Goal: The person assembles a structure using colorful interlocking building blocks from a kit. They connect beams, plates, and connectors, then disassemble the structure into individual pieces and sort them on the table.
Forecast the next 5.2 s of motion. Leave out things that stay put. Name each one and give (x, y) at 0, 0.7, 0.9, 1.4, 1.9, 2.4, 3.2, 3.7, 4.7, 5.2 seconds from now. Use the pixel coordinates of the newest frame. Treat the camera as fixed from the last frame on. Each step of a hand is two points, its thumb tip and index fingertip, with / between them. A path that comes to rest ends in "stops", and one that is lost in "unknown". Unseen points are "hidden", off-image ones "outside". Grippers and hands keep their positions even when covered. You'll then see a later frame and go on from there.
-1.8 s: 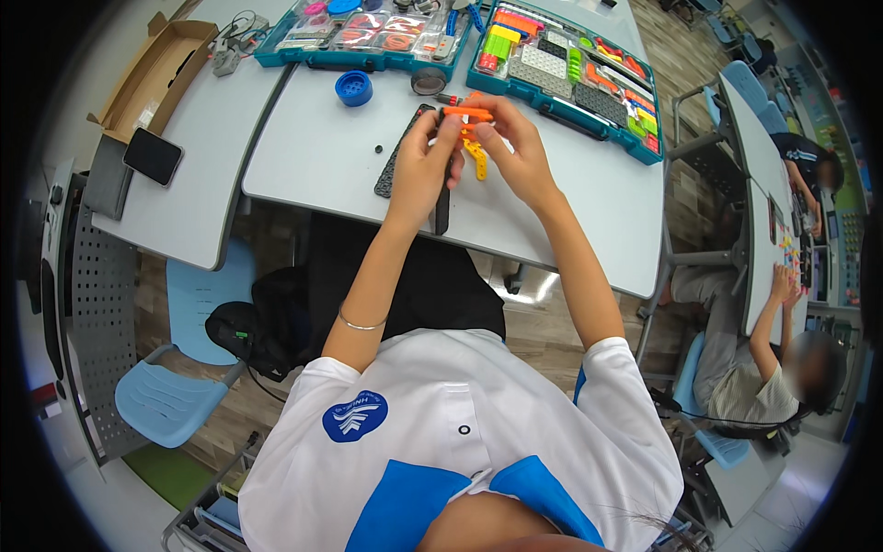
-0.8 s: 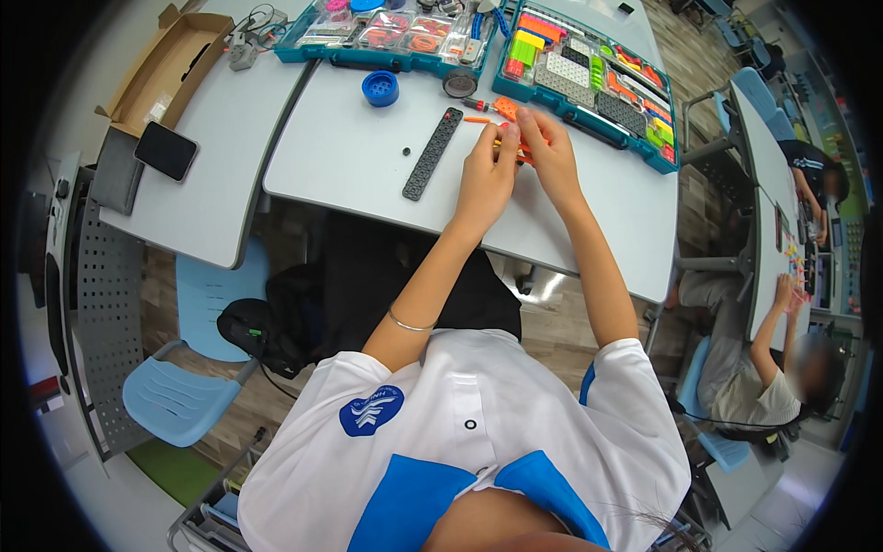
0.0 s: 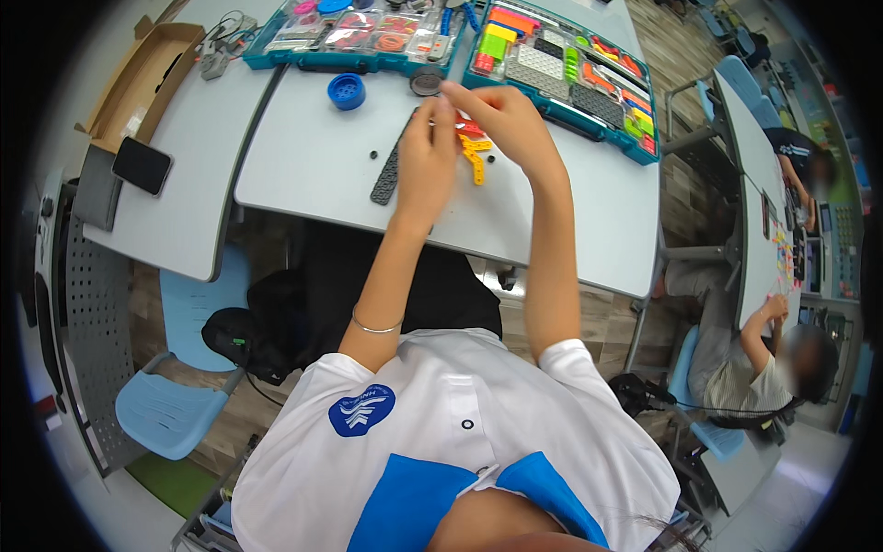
orange perforated plate: hidden hidden hidden hidden (452, 196) (444, 198) (448, 185) (446, 176) (450, 183) (453, 184)
left hand: (445, 101)/(461, 119) (456, 109)/(472, 127) (466, 131)/(472, 137) (468, 163)/(465, 167) (447, 169)/(449, 193) (429, 176)/(439, 196) (425, 165)/(432, 192) (421, 161)/(433, 188) (417, 160)/(436, 191) (426, 162)/(441, 191)
right hand: (445, 93)/(462, 126) (475, 94)/(460, 132) (474, 113)/(463, 143) (480, 138)/(475, 180) (460, 157)/(460, 195) (435, 181)/(452, 208) (431, 188)/(441, 205) (430, 178)/(439, 200) (434, 192)/(438, 210) (437, 190)/(451, 212)

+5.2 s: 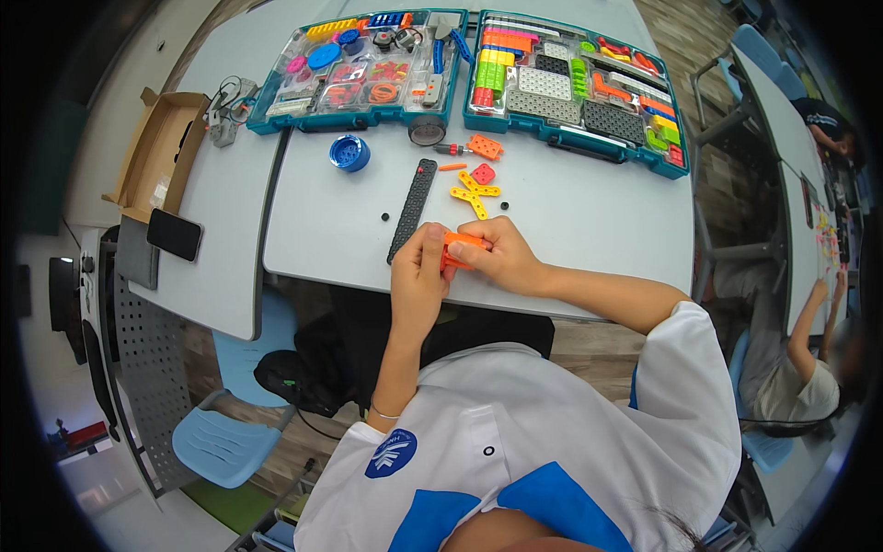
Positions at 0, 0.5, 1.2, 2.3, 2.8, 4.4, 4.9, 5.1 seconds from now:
black perforated beam: hidden hidden (426, 269) (424, 266) (442, 273) (449, 291) (451, 231) (453, 248)
orange perforated plate: (464, 243) (458, 252) (442, 231) (446, 218) (421, 232) stops
small red plate: (445, 256) (451, 255) (416, 225) (423, 221) hidden hidden hidden hidden
orange peg: hidden hidden (422, 216) (437, 219) (453, 226) hidden hidden hidden
left hand: (433, 224)/(455, 248) (437, 217)/(455, 248) (395, 213)/(427, 208) (409, 205)/(434, 200) (438, 212)/(458, 209) (460, 225)/(473, 237) (460, 222)/(469, 231) (470, 224)/(477, 237)
right hand: (450, 250)/(469, 266) (457, 237)/(481, 257) (469, 219)/(475, 203) (480, 202)/(479, 188) (468, 227)/(470, 218) (473, 249)/(481, 230) (474, 215)/(481, 201) (480, 215)/(487, 221)

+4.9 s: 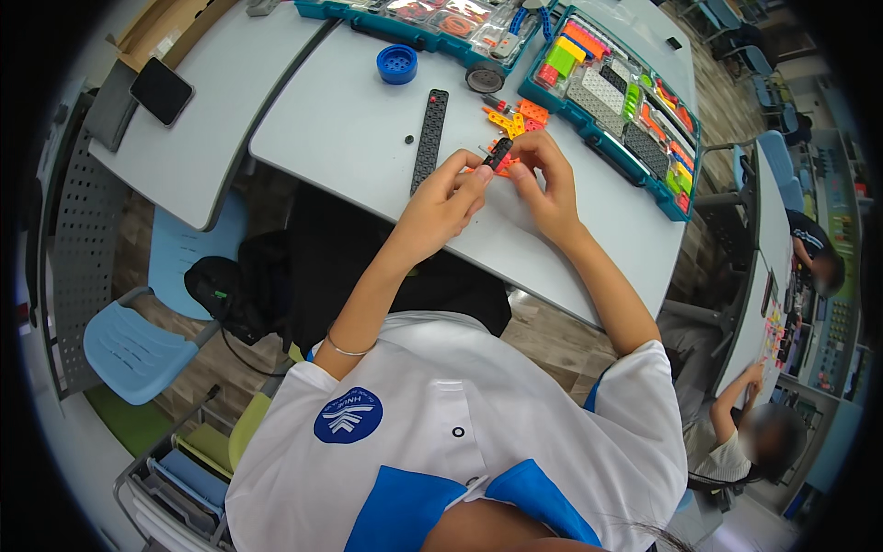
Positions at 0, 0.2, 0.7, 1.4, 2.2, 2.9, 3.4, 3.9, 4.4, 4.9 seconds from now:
black perforated beam: (479, 177) (472, 196) (478, 194) (446, 189) (439, 174) (438, 150) (451, 154) stops
small red plate: hidden hidden hidden (533, 157) (491, 146) (505, 138) (510, 151) (513, 159) (504, 158) (552, 130)
short metal axle: hidden hidden hidden hidden (482, 154) (501, 151) (500, 159) hidden hidden hidden
left hand: (491, 172)/(490, 186) (499, 178)/(495, 194) (504, 177)/(499, 199) (460, 144)/(471, 179) (459, 151)/(470, 151) (463, 139)/(448, 107) (501, 170)/(491, 161) (506, 172)/(511, 185) (500, 171)/(508, 183) (489, 173)/(494, 184)
right hand: (500, 173)/(510, 163) (504, 175)/(505, 184) (508, 171)/(519, 191) (530, 154)/(532, 165) (520, 151)/(518, 134) (512, 150)/(516, 138) (512, 165)/(520, 157) (507, 171)/(523, 163) (507, 170)/(498, 144) (558, 132)/(534, 129)

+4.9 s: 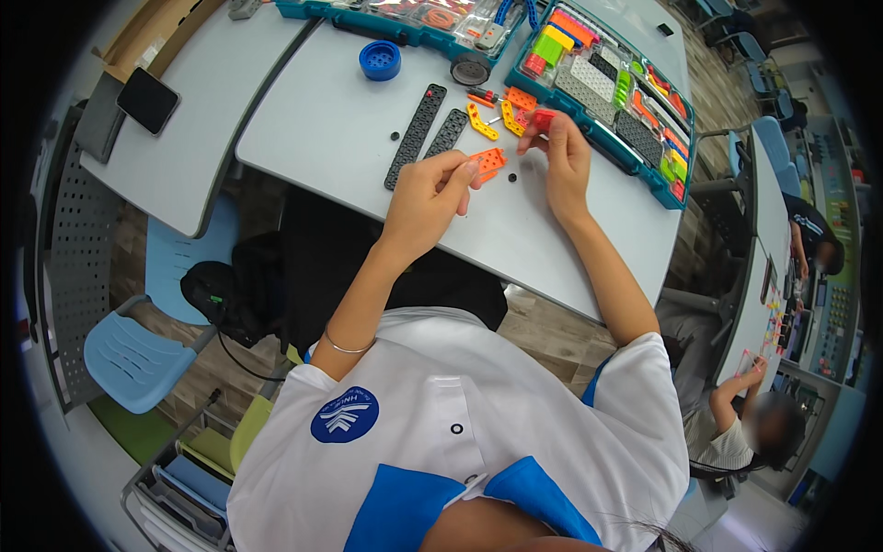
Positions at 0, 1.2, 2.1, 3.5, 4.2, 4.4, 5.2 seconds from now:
small red plate: (541, 121) (494, 147) (477, 144) hidden hidden hidden (470, 148)
long metal axle: (484, 94) (484, 94) (484, 94) (494, 110) (510, 104) (516, 104) (521, 102)
left hand: (478, 167)/(484, 178) (484, 154)/(482, 147) (474, 153)/(466, 155) (486, 114)/(492, 90) (505, 117)/(503, 99) (505, 117)/(503, 98) (496, 103)/(503, 87)
right hand: (548, 123)/(524, 121) (497, 159)/(490, 137) (514, 135)/(519, 106) (506, 115)/(508, 107) (526, 104)/(531, 101) (534, 101)/(539, 101) (541, 93)/(544, 97)

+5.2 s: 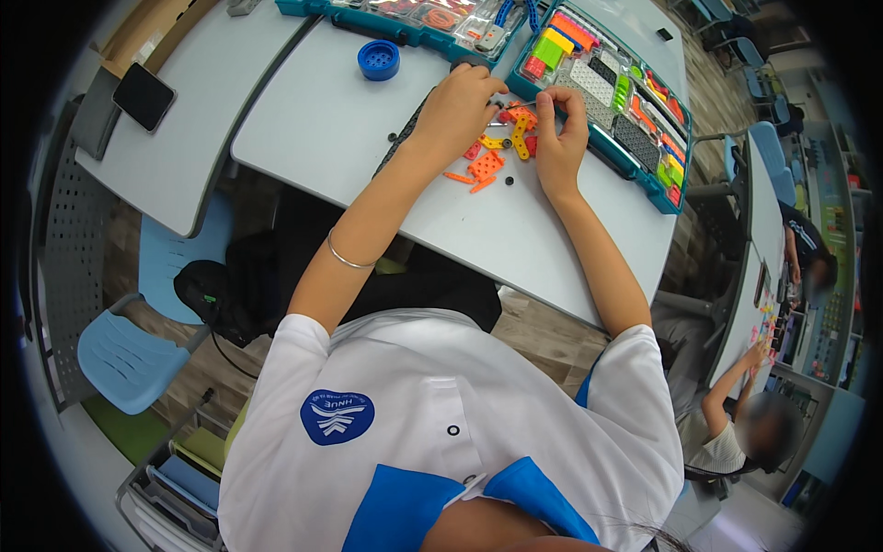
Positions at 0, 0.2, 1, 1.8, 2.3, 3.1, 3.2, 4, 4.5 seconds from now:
long metal axle: (520, 103) (521, 105) hidden (496, 115) (496, 115) (489, 108) (489, 108) (492, 112) (492, 118)
short metal axle: hidden hidden hidden (456, 145) (456, 145) (456, 147) (457, 146) (464, 156) (469, 163)
left hand: (496, 105)/(503, 88) (494, 109)/(501, 93) (494, 104)/(492, 101) (451, 79)/(450, 77) (451, 82)/(449, 80) (458, 150)/(453, 142) (457, 152)/(453, 143) (463, 160)/(458, 156) (456, 169)/(459, 158)
right hand: (541, 96)/(544, 100) (542, 96)/(545, 100) (526, 107)/(528, 109) (516, 126)/(517, 112) (536, 124)/(531, 108) (500, 122)/(498, 110) (501, 122)/(498, 110) (498, 122)/(501, 111) (505, 125)/(507, 119)

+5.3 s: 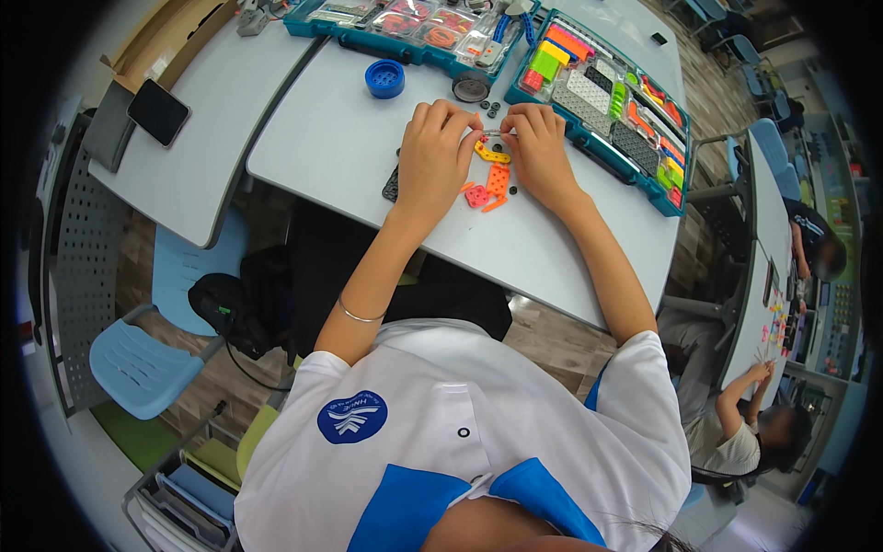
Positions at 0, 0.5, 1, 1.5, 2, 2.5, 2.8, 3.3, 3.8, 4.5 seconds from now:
long metal axle: (493, 132) (494, 138) (498, 141) (414, 107) stops
short metal axle: (487, 135) (458, 123) (429, 113) (403, 105) stops
blue plastic wheel: (385, 79) (385, 79) (385, 79) (385, 79) (385, 79) (385, 79) (385, 79) (387, 78) (382, 83) (368, 74)
gray wheel with black tire: (470, 87) (470, 87) (470, 87) (470, 87) (470, 87) (470, 87) (470, 85) (409, 66) (398, 70) (410, 74)
left hand: (476, 136)/(474, 129) (483, 143)/(480, 133) (485, 147)/(482, 139) (400, 114)/(392, 111) (404, 116)/(399, 109) (402, 109)/(394, 98) (397, 90)/(361, 55) (412, 97)/(386, 58) (406, 94)/(382, 68) (390, 86)/(355, 57)
right hand: (504, 139)/(506, 129) (500, 143)/(503, 132) (500, 147)/(501, 138) (506, 133)/(508, 121) (505, 134)/(505, 127) (509, 131)/(510, 120) (484, 96)/(487, 74) (413, 59)/(418, 51) (391, 87)/(396, 49) (412, 93)/(406, 51)

